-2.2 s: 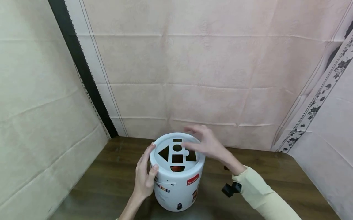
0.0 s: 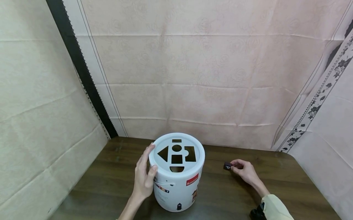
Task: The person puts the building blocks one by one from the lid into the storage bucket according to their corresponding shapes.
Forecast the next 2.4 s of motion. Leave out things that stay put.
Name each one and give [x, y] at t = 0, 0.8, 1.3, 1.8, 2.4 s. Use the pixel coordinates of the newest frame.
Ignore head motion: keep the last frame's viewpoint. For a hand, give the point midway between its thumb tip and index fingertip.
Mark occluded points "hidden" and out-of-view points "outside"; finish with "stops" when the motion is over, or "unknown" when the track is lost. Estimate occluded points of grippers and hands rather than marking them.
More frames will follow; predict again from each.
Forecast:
small black block with a white letter P: [227, 166] [222, 150] [213, 137] [197, 132] [180, 135]
right hand: [230, 166] [224, 150] [216, 137] [200, 132] [184, 134]

